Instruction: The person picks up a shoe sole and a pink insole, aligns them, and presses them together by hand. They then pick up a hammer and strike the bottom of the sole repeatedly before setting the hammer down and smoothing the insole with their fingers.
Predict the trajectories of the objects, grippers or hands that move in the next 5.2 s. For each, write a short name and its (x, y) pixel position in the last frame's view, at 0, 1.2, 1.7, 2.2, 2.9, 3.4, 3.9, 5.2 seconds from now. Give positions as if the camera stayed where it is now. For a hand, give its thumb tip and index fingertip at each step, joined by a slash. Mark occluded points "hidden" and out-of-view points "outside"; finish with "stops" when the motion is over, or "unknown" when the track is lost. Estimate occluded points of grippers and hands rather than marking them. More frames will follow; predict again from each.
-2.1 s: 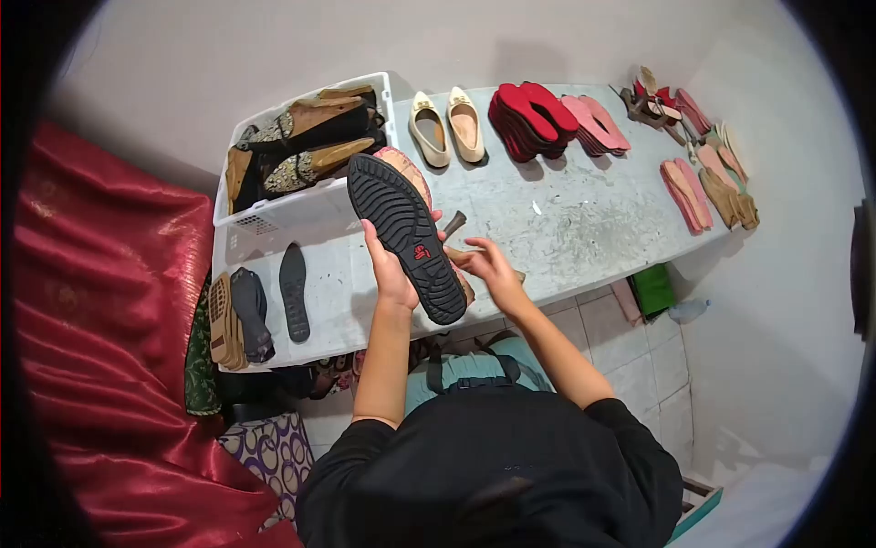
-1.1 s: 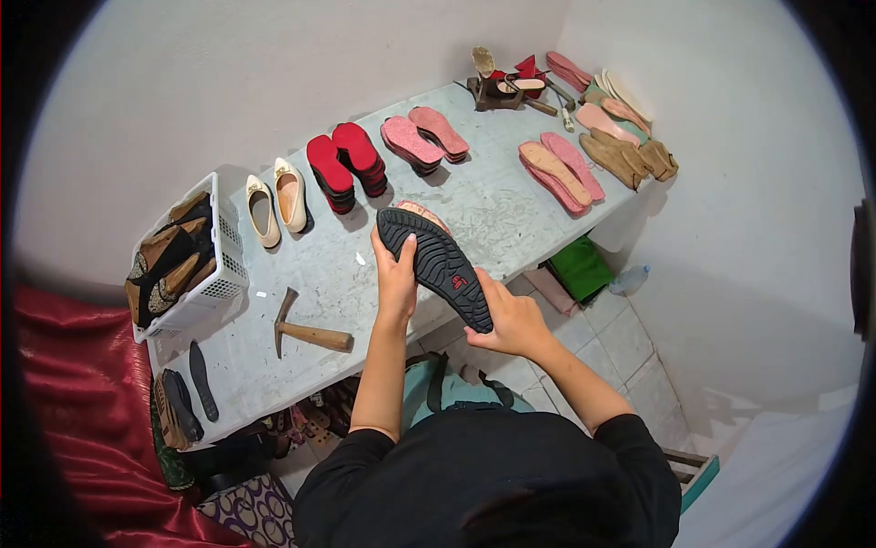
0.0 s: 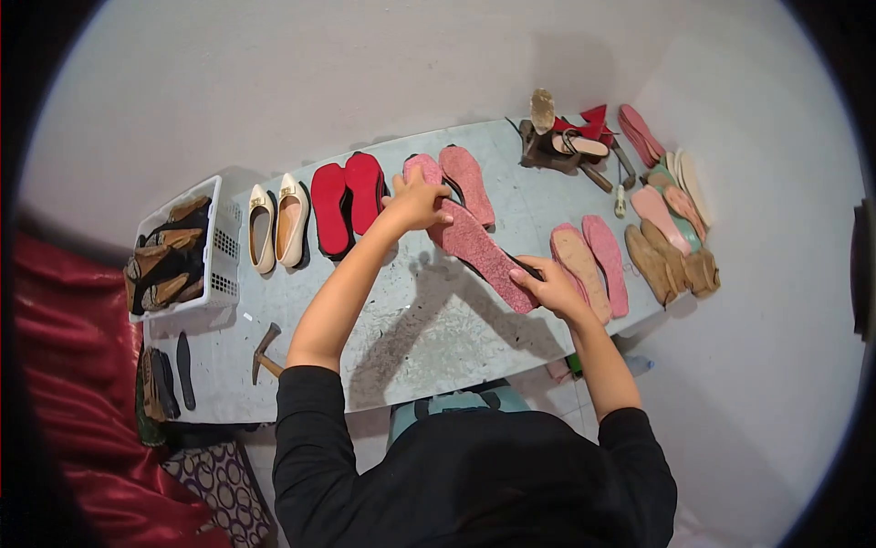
pink insole joined to black sole: (479, 252) (464, 195) (476, 194) (467, 184) stops
pink insole with tan underside: (582, 270) (582, 270) (582, 270) (578, 265) (374, 336) (258, 409) (218, 383) (198, 368)
left hand: (446, 221)/(443, 198) (455, 156)/(458, 145) (483, 158)/(481, 149) (492, 311)/(490, 303) (314, 460)/(311, 455) (236, 445)/(233, 441) (194, 388)/(177, 384) (197, 420)/(180, 402)
right hand: (510, 275)/(507, 268) (483, 205)/(486, 193) (540, 226)/(554, 205) (582, 287)/(599, 266) (359, 358)/(355, 355) (244, 397)/(236, 417) (205, 366)/(199, 388) (195, 388)/(184, 390)

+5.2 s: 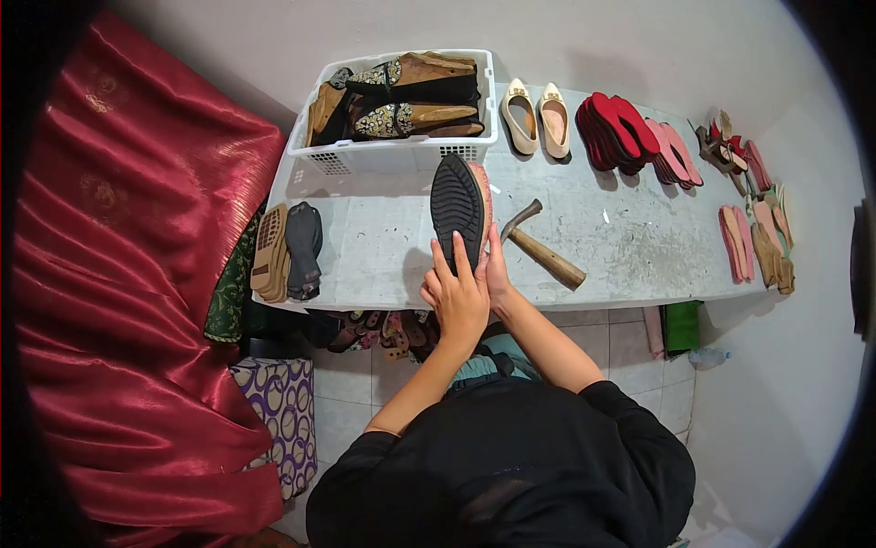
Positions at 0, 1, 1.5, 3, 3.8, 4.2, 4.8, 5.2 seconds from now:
pink insole with tan underside: (483, 205) (437, 240) (431, 260) (413, 255) (432, 256) stops
black ribbed shoe sole: (458, 226) (450, 254) (442, 269) (425, 263) (445, 264) (448, 267) stops
hammer with wooden handle: (538, 249) (538, 249) (538, 249) (546, 237) (495, 263) (480, 268) (513, 292) (483, 271)
left hand: (477, 268)/(455, 236) (437, 228)/(441, 224) (436, 243)/(463, 250) (406, 237)/(416, 235) (434, 244)/(421, 222) (435, 246)/(420, 227) (428, 248)/(428, 236) (429, 250)/(419, 228)
right hand: (495, 222)/(449, 227) (458, 281)/(447, 290) (457, 307)/(449, 310) (539, 241)/(540, 258) (474, 276)/(489, 258) (473, 294)/(489, 275) (491, 309)/(504, 292) (475, 295)/(485, 278)

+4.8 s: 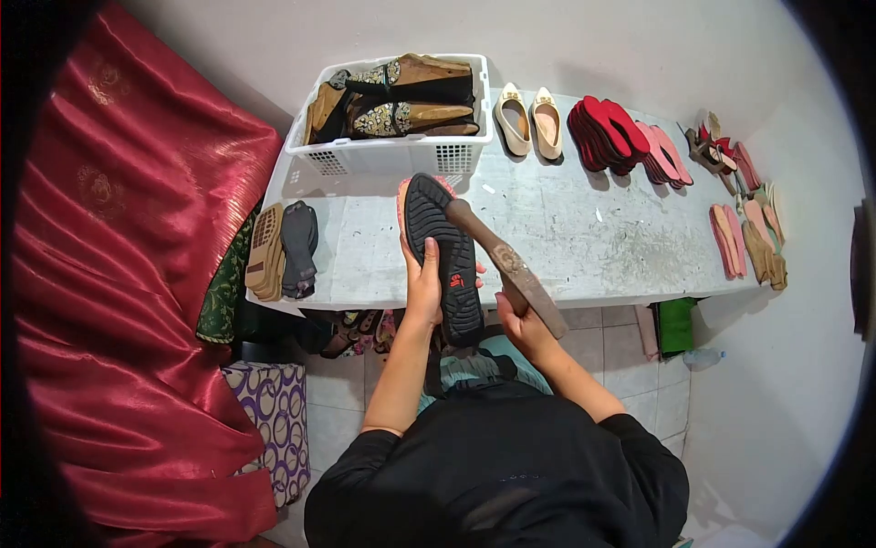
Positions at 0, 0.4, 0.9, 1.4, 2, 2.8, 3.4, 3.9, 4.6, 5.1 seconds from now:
pink insole with tan underside: (434, 251) (435, 251) (418, 254) (414, 255) (406, 253) (424, 263) (438, 266) (433, 260) (497, 221) (534, 229)
black ribbed shoe sole: (446, 259) (449, 259) (431, 260) (427, 262) (420, 261) (436, 272) (449, 277) (444, 268) (511, 229) (545, 238)
hammer with wooden handle: (512, 279) (483, 258) (472, 271) (487, 271) (488, 297) (494, 295) (494, 272) (497, 295) (590, 277) (612, 271)
left hand: (429, 233)/(428, 224) (429, 236)/(418, 219) (396, 243)/(409, 228) (389, 239)/(429, 235) (377, 243)/(393, 233) (404, 248)/(426, 240) (413, 253)/(432, 247) (406, 245)/(418, 235) (476, 205)/(492, 202) (510, 217)/(549, 214)
right hand: (491, 295)/(503, 278) (475, 281)/(485, 264) (471, 300)/(482, 278) (480, 291)/(493, 278) (475, 316)/(488, 298) (479, 311)/(494, 293) (483, 290)/(497, 274) (494, 320)/(506, 299) (566, 304)/(580, 282) (594, 293)/(603, 279)

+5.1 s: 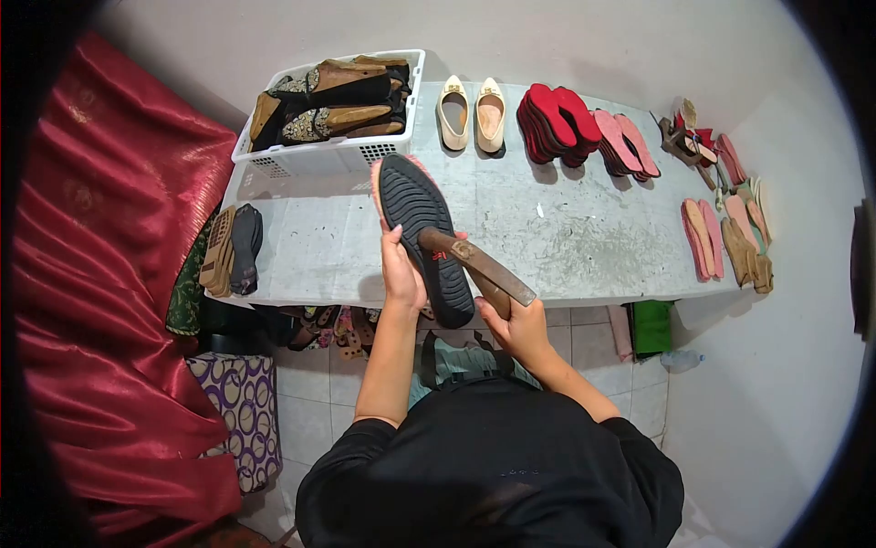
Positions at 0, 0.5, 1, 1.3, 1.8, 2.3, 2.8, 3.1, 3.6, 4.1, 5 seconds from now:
pink insole with tan underside: (415, 232) (416, 236) (407, 234) (401, 235) (378, 230) (370, 230) (384, 235) (421, 241) (444, 256) (435, 259) (353, 242)
black ribbed shoe sole: (427, 240) (429, 242) (419, 239) (411, 237) (388, 231) (380, 231) (393, 235) (432, 246) (463, 270) (454, 267) (364, 246)
hammer with wooden handle: (486, 278) (493, 291) (489, 295) (491, 300) (486, 313) (493, 324) (503, 322) (494, 306) (517, 273) (513, 292) (482, 335)
left hand: (385, 220)/(435, 214) (390, 237)/(458, 238) (382, 237)/(448, 223) (373, 233)/(432, 211) (351, 233)/(406, 206) (346, 235)/(398, 213) (363, 232)/(414, 221) (400, 243)/(462, 243) (428, 264)/(488, 263) (416, 266)/(478, 265) (328, 244)/(387, 228)
right hand: (476, 301)/(489, 286) (481, 313)/(495, 298) (493, 318)/(499, 303) (494, 321)/(502, 305) (493, 331)/(499, 315) (500, 347)/(507, 324) (505, 347)/(512, 325) (503, 326)/(511, 307) (508, 290)/(515, 276) (496, 313)/(509, 294) (471, 357)/(478, 337)

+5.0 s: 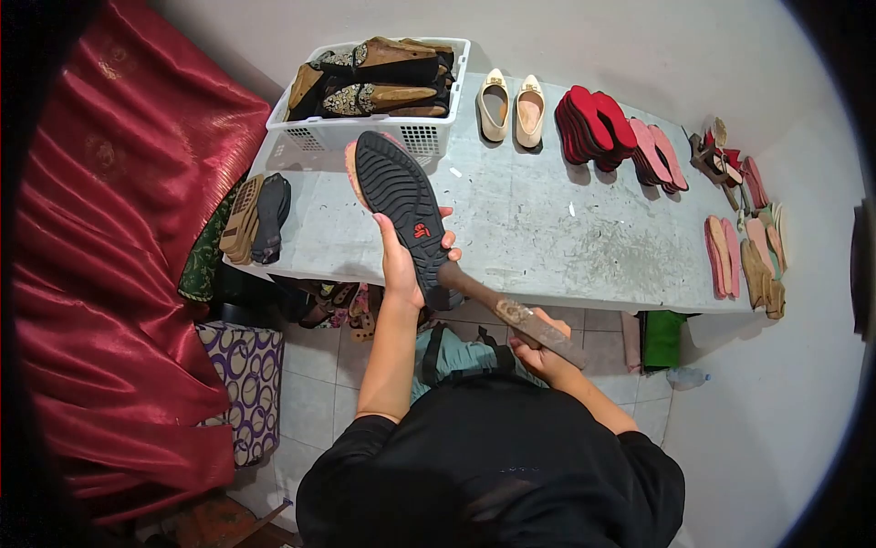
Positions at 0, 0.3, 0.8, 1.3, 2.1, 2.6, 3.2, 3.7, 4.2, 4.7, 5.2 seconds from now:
pink insole with tan underside: (398, 214) (395, 201) (361, 204) (306, 205) (317, 208) (443, 205) (616, 253) (640, 269) (607, 242) (575, 190) (572, 168)
black ribbed shoe sole: (409, 219) (410, 208) (380, 215) (318, 209) (326, 210) (453, 217) (618, 266) (643, 280) (611, 250) (580, 200) (577, 174)
hammer with wooden handle: (519, 321) (498, 260) (443, 197) (397, 288) (422, 316) (511, 265) (654, 299) (663, 329) (663, 283) (576, 243) (568, 240)
left hand: (372, 213)/(433, 204) (370, 203)/(440, 205) (343, 208)/(410, 213) (287, 212)/(360, 208) (293, 209)/(352, 196) (420, 200)/(483, 226) (600, 242)/(633, 286) (627, 259)/(654, 295) (591, 230)/(628, 256) (572, 185)/(604, 208) (572, 156)/(594, 180)
right hand: (505, 342)/(515, 322) (475, 279)/(485, 267) (402, 218)/(420, 205) (386, 311)/(397, 293) (415, 323)/(425, 309) (492, 270)/(505, 261) (646, 304)/(654, 299) (658, 338)/(667, 327) (656, 292)/(660, 286) (574, 250)/(588, 247) (598, 247)/(623, 219)

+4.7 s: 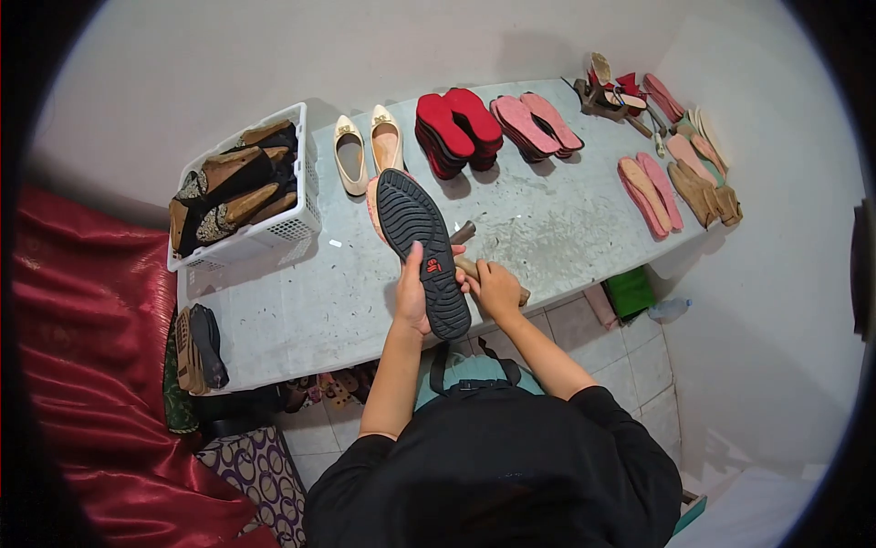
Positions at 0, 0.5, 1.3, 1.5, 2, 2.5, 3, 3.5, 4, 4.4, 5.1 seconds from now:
pink insole with tan underside: (413, 247) (410, 217) (581, 172) (591, 154) (529, 126) (527, 122) (532, 119) stops
black ribbed shoe sole: (426, 252) (420, 219) (588, 177) (604, 161) hidden hidden hidden hidden hidden hidden hidden
pink insole with tan underside: (645, 193) (645, 193) (645, 193) (645, 193) (645, 193) (645, 193) (645, 193) (645, 193) (645, 193) (645, 193) (597, 181)
left hand: (410, 242)/(456, 247) (404, 206)/(445, 213) (550, 147)/(558, 142) (566, 130)/(565, 130) (511, 106)/(503, 107) (508, 108)/(491, 104) (516, 107)/(507, 99) (584, 192)/(579, 189) (590, 213)/(586, 213) (583, 230)/(579, 231) (574, 267)/(569, 266)
right hand: (467, 278)/(481, 268) (469, 286)/(482, 248) (607, 203)/(609, 189) (620, 188)/(615, 183) (553, 143)/(553, 142) (545, 134)/(548, 130) (546, 141)/(546, 128) (618, 214)/(622, 199) (644, 215)/(650, 200) (650, 210)/(661, 196) (606, 189)/(596, 191)

